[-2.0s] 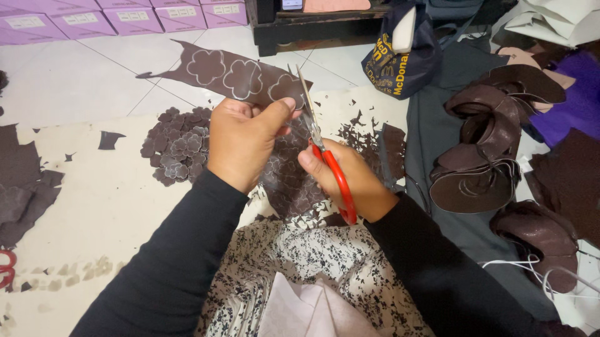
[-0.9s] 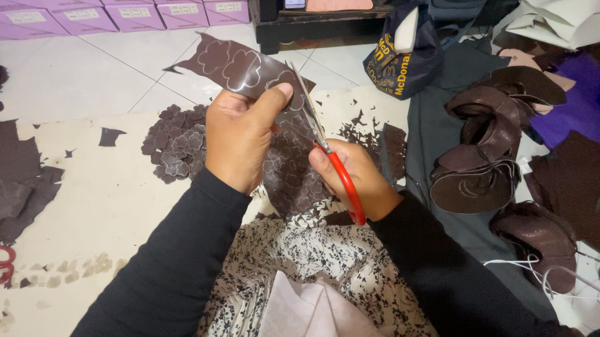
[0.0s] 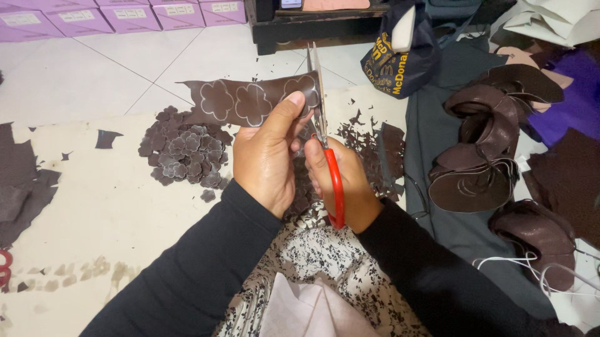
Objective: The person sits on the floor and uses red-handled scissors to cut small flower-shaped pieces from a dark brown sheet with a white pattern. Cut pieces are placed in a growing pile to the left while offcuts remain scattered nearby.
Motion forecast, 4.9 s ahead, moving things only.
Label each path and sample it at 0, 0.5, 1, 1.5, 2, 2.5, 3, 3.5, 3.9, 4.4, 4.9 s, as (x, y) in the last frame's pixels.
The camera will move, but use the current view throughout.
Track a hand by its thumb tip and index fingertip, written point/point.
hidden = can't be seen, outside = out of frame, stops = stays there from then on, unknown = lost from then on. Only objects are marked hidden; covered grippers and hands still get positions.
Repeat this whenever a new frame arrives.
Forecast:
red-handled scissors: (324, 140) (319, 145) (318, 148) (315, 151) (320, 144) (313, 151) stops
brown strip with white flower outlines: (248, 102) (233, 90) (226, 80) (230, 53) (236, 53) (271, 72) (268, 65) (271, 76) (271, 73) (271, 73) (268, 68)
left hand: (294, 100)/(298, 100) (280, 94)/(277, 92) (275, 93)/(269, 91) (272, 87)/(271, 79) (272, 95)/(271, 76) (285, 105)/(279, 70) (281, 105)/(273, 68) (285, 108)/(277, 77) (283, 107)/(277, 77) (280, 104)/(276, 76) (280, 102)/(275, 75)
right hand: (310, 144)/(309, 166) (306, 151)/(311, 174) (304, 155)/(313, 177) (300, 155)/(315, 182) (304, 157)/(309, 173) (300, 165)/(305, 177) (301, 168)/(306, 179) (302, 160)/(313, 178) (307, 160)/(317, 183) (303, 162)/(314, 178) (307, 158)/(317, 181)

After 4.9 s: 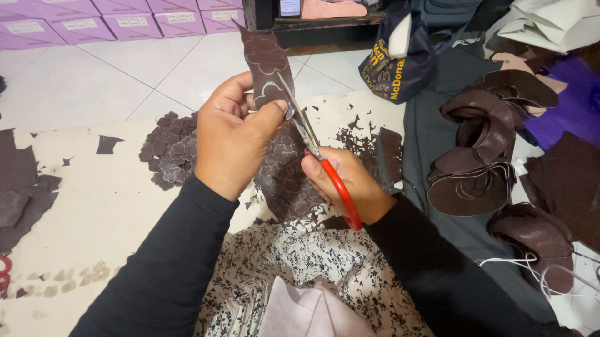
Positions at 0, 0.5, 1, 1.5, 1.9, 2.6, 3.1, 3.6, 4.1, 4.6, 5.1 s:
brown strip with white flower outlines: (268, 70) (275, 73) (275, 71) (272, 64) (271, 68) (272, 57) (278, 62) (283, 64) (297, 78) (294, 82) (287, 92)
left hand: (280, 103)/(275, 76) (284, 106)/(279, 76) (276, 101)/(269, 66) (285, 105)/(276, 74) (291, 102)/(279, 78) (284, 100)/(270, 55) (291, 107)/(278, 66) (280, 104)/(270, 57) (282, 99)/(286, 105) (278, 101)/(282, 106) (271, 105)/(274, 112)

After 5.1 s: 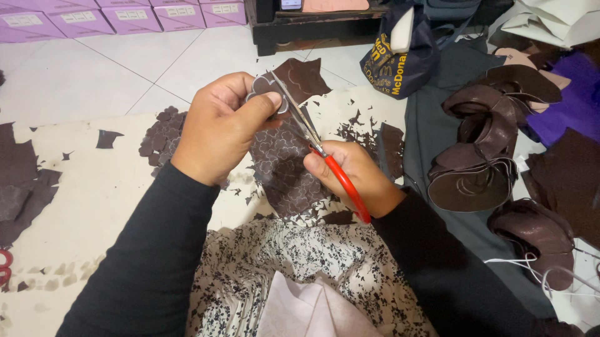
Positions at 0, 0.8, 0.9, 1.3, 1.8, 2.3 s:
brown strip with white flower outlines: (290, 83) (317, 66) (318, 65) (314, 69) (307, 87) (312, 85)
left hand: (273, 97)/(276, 104) (289, 95)/(283, 108) (288, 96)/(283, 109) (287, 94)/(287, 105) (288, 100)/(289, 112) (293, 100)/(293, 114)
right hand: (308, 159)/(326, 178) (314, 150)/(314, 166) (316, 149)/(316, 165) (316, 149)/(323, 171) (312, 154)/(318, 175) (312, 154)/(316, 173)

